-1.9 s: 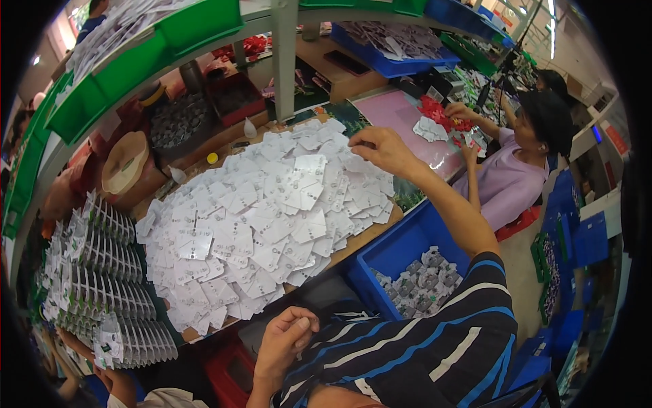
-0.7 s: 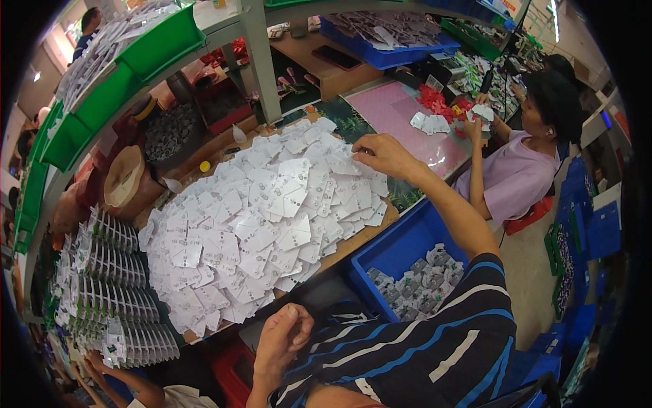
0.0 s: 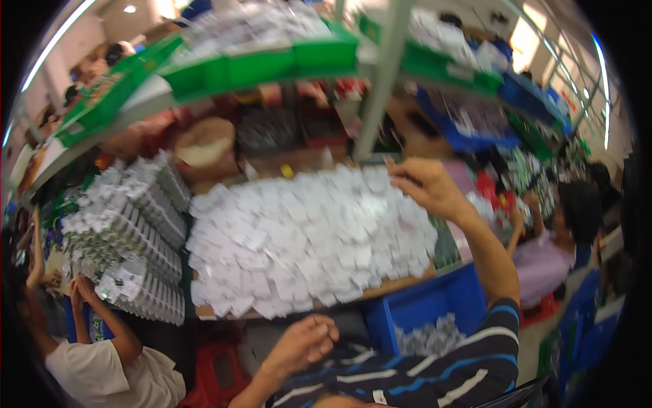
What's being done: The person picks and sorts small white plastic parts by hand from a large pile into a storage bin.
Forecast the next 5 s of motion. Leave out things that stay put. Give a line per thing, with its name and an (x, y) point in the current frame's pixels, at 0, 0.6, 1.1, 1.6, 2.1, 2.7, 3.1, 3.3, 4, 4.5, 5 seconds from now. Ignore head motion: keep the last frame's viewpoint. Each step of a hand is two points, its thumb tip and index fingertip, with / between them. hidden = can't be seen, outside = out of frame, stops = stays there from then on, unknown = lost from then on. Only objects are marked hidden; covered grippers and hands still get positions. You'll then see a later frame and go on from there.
white plastic plate: hidden hidden hidden hidden (323, 22) outside (242, 201) (248, 223) (245, 238) (239, 239) (239, 239)
white plastic plate: hidden hidden hidden hidden (325, 23) outside (242, 201) (248, 223) (256, 225) (327, 220) (291, 232)
left hand: (324, 329)/(332, 324) (295, 326)/(304, 318) (294, 328)/(304, 322) (296, 326)/(306, 321) (301, 322)/(310, 318) (304, 326)/(313, 324) (302, 325)/(311, 322) (291, 328)/(301, 325) (287, 317)/(295, 314) (290, 318)/(299, 315) (295, 322)/(304, 319)
right hand: (397, 182)/(396, 175) (288, 53)/(316, 18) (312, 48)/(314, 30) (315, 33)/(315, 29) (315, 12)/(324, 9) outside (260, 202)/(249, 194) (267, 222)/(256, 215) (277, 234)/(262, 226) (299, 198)/(303, 196) (299, 224)/(301, 214)

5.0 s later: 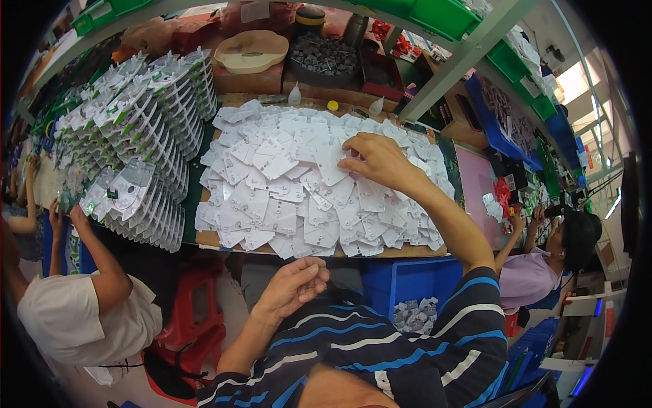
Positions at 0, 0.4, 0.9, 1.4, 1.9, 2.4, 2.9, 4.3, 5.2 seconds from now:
white plastic plate: (275, 161) (275, 161) (275, 161) (275, 161) (275, 161) (275, 161) (268, 157) (297, 182) (297, 182)
white plastic plate: (334, 165) (337, 158) (355, 152) hidden hidden hidden hidden (380, 176) (380, 176)
left hand: (313, 267)/(323, 265) (313, 266)/(323, 264) (316, 268)/(326, 266) (315, 270)/(325, 267) (311, 270)/(321, 268) (314, 273)/(324, 271) (311, 272)/(322, 270) (307, 252)/(314, 259) (308, 272)/(317, 267)
right hand: (347, 158)/(350, 149) (355, 152)/(357, 145) (367, 151)/(360, 143) (310, 167)/(303, 122) (316, 144)/(331, 107) (285, 175)/(291, 138) (289, 172)/(283, 151) (326, 265)/(320, 252) (351, 101)/(352, 98)

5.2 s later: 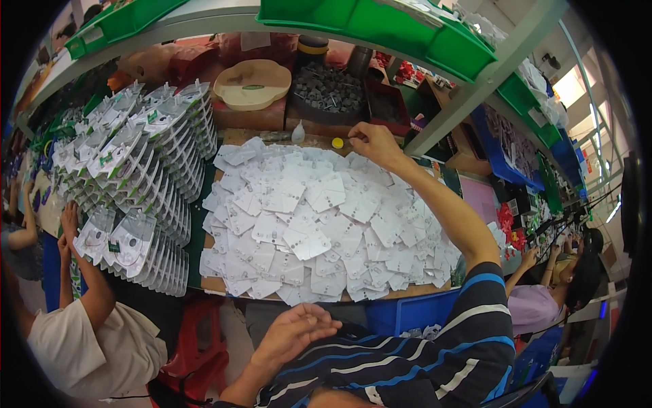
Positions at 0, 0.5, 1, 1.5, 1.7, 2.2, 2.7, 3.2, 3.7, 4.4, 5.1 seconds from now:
left hand: (314, 320)/(323, 314) (311, 322)/(319, 316) (313, 328)/(321, 322) (306, 325)/(315, 314) (305, 327)/(315, 317) (297, 310)/(296, 277) (317, 289)/(297, 245) (288, 256)/(300, 240) (291, 256)/(302, 236) (324, 256)/(334, 248) (320, 292)/(329, 280)
right hand: (354, 140)/(355, 135) (343, 141)/(344, 138) (333, 140)/(334, 137) (287, 185)/(284, 178) (284, 186)/(281, 179) (280, 200)/(277, 191) (307, 292)/(307, 284) (324, 279)/(319, 270) (315, 282)/(311, 272) (343, 256)/(338, 246) (355, 140)/(355, 137)

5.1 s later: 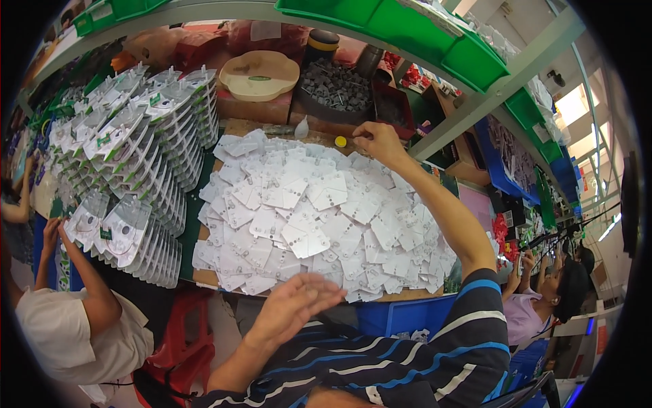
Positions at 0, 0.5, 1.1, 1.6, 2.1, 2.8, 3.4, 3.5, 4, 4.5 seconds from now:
left hand: (316, 292)/(325, 281) (314, 320)/(326, 312) (314, 328)/(330, 320) (316, 330)/(326, 324) (301, 307)/(315, 303) (293, 269)/(304, 261) (299, 249)/(312, 246) (302, 250)/(316, 248) (318, 300)/(330, 294) (310, 309)/(317, 305)
right hand: (358, 140)/(358, 137) (344, 140)/(346, 137) (346, 139)/(348, 136) (330, 178)/(328, 171) (330, 180)/(326, 173) (318, 195)/(317, 187) (328, 254)/(330, 246) (338, 243)/(338, 235) (354, 141)/(355, 137) (344, 140)/(344, 137)

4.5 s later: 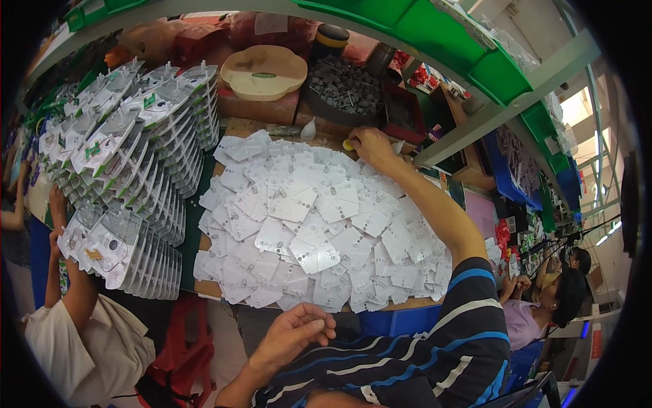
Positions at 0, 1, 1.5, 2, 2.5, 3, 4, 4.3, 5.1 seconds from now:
left hand: (318, 322)/(325, 317) (320, 335)/(326, 328) (313, 328)/(319, 318) (301, 300)/(312, 301) (317, 292)/(330, 292) (328, 328)/(339, 319) (328, 338)/(334, 334) (333, 342)/(341, 334) (326, 308)/(336, 301)
right hand: (353, 142)/(353, 139) (362, 142)/(361, 137) (338, 240)/(334, 232) (340, 247)/(336, 238) (346, 293)/(343, 283) (363, 141)/(361, 137) (364, 145)/(364, 141) (386, 197)/(384, 190) (388, 206)/(386, 193)

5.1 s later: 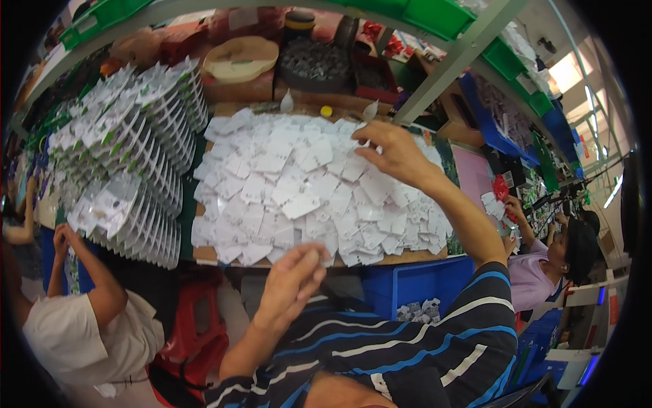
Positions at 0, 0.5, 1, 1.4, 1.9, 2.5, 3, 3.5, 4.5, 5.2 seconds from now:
small metal pin: hidden (330, 218) (335, 221) (343, 222) (338, 225) (350, 110) (330, 111) (327, 111) (385, 184) hidden
left hand: (311, 254)/(322, 249) (322, 224)/(326, 211) (323, 218)/(329, 218) (337, 228)/(345, 238) (334, 228)/(341, 240) (329, 256)/(339, 260) (321, 279)/(331, 277) (318, 280)/(329, 280) (337, 287)/(346, 295) (337, 288)/(345, 287)
right hand: (361, 151)/(358, 140) (341, 215)/(335, 237) (347, 221)/(341, 226) (354, 227)/(351, 219) (346, 230)/(342, 224) (354, 107)/(355, 104) (334, 110)/(333, 109) (328, 110)/(330, 109) (393, 189)/(393, 183) (388, 193)/(388, 186)

